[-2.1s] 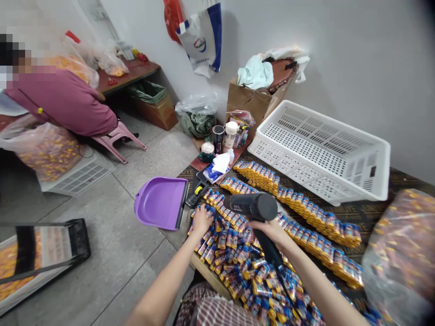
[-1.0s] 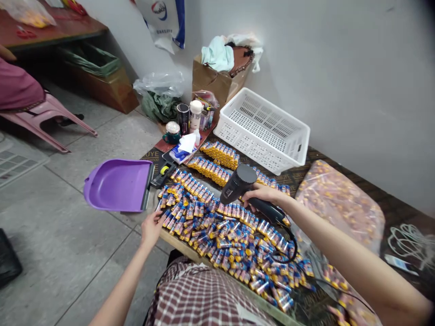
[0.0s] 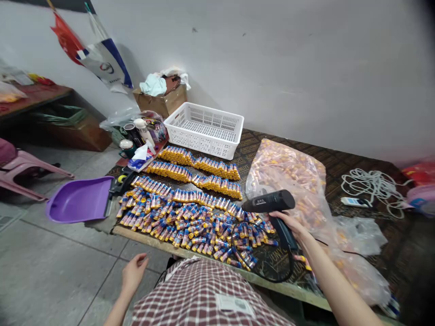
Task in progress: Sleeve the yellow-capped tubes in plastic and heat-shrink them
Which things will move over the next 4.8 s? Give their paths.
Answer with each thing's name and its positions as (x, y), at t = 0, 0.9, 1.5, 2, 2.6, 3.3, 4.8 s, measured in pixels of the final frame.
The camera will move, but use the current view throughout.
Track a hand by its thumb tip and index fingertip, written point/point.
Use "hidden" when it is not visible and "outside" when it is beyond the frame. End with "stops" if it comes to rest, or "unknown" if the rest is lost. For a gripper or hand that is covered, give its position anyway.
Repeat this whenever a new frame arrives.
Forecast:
black heat gun: (275, 206) (199, 188) (148, 171) (205, 195) (241, 221) (230, 202) (193, 192)
left hand: (147, 259)/(147, 257) (132, 265)/(133, 264) (105, 218)/(109, 217) (157, 188)/(161, 189) (208, 207)/(208, 198) (182, 201)/(186, 202) (143, 202)/(147, 202)
right hand: (270, 214)/(270, 218) (196, 192)/(194, 198) (141, 177)/(144, 180) (195, 199)/(198, 202) (231, 220)/(232, 224) (221, 204)/(221, 209) (184, 197)/(186, 201)

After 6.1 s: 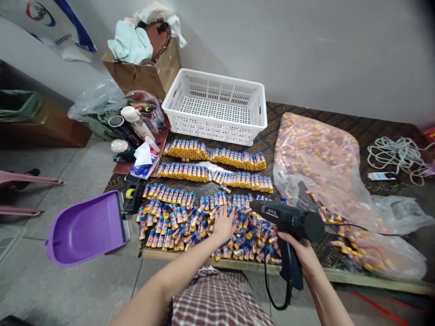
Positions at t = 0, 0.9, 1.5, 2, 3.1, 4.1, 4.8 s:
black heat gun: (289, 227) (222, 212) (181, 197) (228, 215) (281, 226) (221, 210) (271, 223)
left hand: (237, 224)/(235, 210) (176, 239)/(180, 234) (159, 243)/(165, 238) (174, 227)/(179, 222) (222, 232)/(223, 218) (165, 196)/(159, 188) (201, 202)/(187, 188)
right hand: (278, 231)/(275, 232) (213, 224)/(214, 222) (171, 209)/(174, 207) (216, 226)/(219, 226) (268, 231)/(265, 233) (209, 220)/(212, 218) (259, 230)/(256, 230)

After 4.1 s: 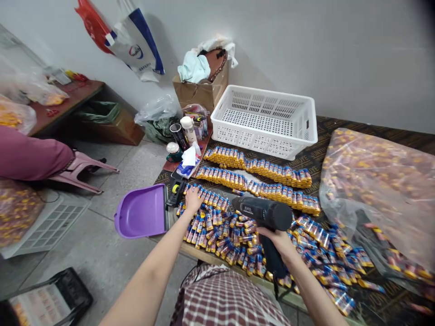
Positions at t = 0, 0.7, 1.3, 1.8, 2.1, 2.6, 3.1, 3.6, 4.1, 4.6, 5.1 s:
black heat gun: (267, 220) (329, 248) (341, 258) (294, 228) (268, 221) (234, 206) (212, 197) (209, 199) (267, 224) (247, 238) (266, 235)
left hand: (203, 196)/(198, 188) (236, 210)/(222, 193) (260, 209)/(254, 194) (198, 218)/(198, 214) (190, 227)/(190, 223) (181, 226)/(183, 223) (176, 225)/(178, 223) (174, 227)/(176, 225) (183, 219)/(186, 214) (202, 203)/(199, 194) (197, 201)/(199, 198)
right hand: (255, 227)/(255, 227) (313, 252)/(306, 252) (322, 261)/(320, 261) (282, 235)/(280, 237) (260, 229)/(260, 231) (226, 216)/(227, 216) (205, 206)/(206, 209) (202, 208)/(204, 211) (255, 233)/(256, 237) (238, 250)/(238, 251) (254, 245)/(253, 247)

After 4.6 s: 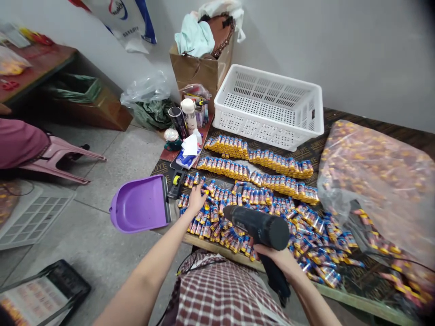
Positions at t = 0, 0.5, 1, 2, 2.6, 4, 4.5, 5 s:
black heat gun: (262, 232) (281, 229) (348, 238) (345, 234) (267, 196) (250, 199) (342, 222) (407, 255)
left hand: (205, 194)/(202, 185) (201, 193)/(202, 190) (235, 189)/(232, 185) (230, 190)/(222, 182) (183, 214)/(180, 209) (178, 215)/(177, 212) (223, 206)/(223, 203) (264, 200)/(257, 192)
right hand: (254, 245)/(251, 244) (269, 240)/(267, 240) (333, 244)/(325, 244) (330, 239)/(325, 240) (259, 205)/(254, 203) (243, 210)/(242, 212) (328, 231)/(321, 231) (395, 263)/(380, 261)

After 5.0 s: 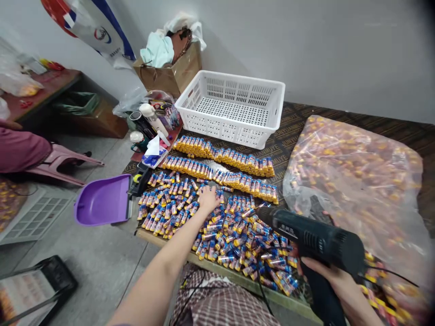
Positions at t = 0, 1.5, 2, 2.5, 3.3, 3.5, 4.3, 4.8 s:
black heat gun: (318, 248) (317, 232) (357, 220) (341, 208) (311, 193) (346, 206) (349, 210) (314, 187)
left hand: (219, 197)/(214, 190) (165, 229)/(165, 225) (174, 241)/(172, 235) (181, 247)/(179, 240) (175, 240)/(176, 235) (191, 216)/(191, 212) (252, 186)/(244, 174) (227, 201)/(222, 193)
right hand: (302, 257)/(297, 256) (306, 241)/(300, 238) (346, 227)/(336, 225) (332, 218)/(324, 215) (304, 205)/(300, 203) (337, 218)/(330, 214) (341, 220)/(336, 218) (310, 199)/(303, 196)

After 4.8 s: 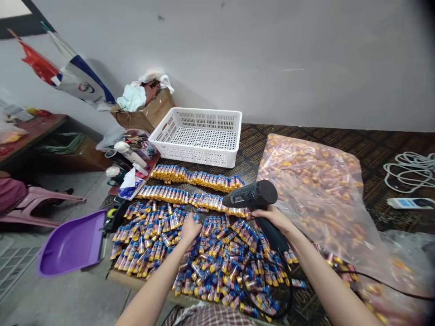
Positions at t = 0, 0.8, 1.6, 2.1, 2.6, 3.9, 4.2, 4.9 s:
black heat gun: (256, 201) (261, 200) (299, 217) (272, 213) (245, 223) (269, 223) (251, 227) (279, 213)
left hand: (199, 224)/(195, 216) (190, 214)/(190, 210) (244, 214)/(236, 201) (208, 236)/(206, 227) (193, 239)/(187, 232) (221, 207)/(211, 197) (211, 216)/(205, 208) (222, 208)/(220, 204)
right hand: (252, 213)/(250, 211) (258, 215)/(256, 211) (294, 227)/(291, 227) (268, 224)/(266, 224) (243, 237)/(243, 233) (264, 234)/(263, 232) (248, 240)/(247, 239) (273, 223)/(271, 222)

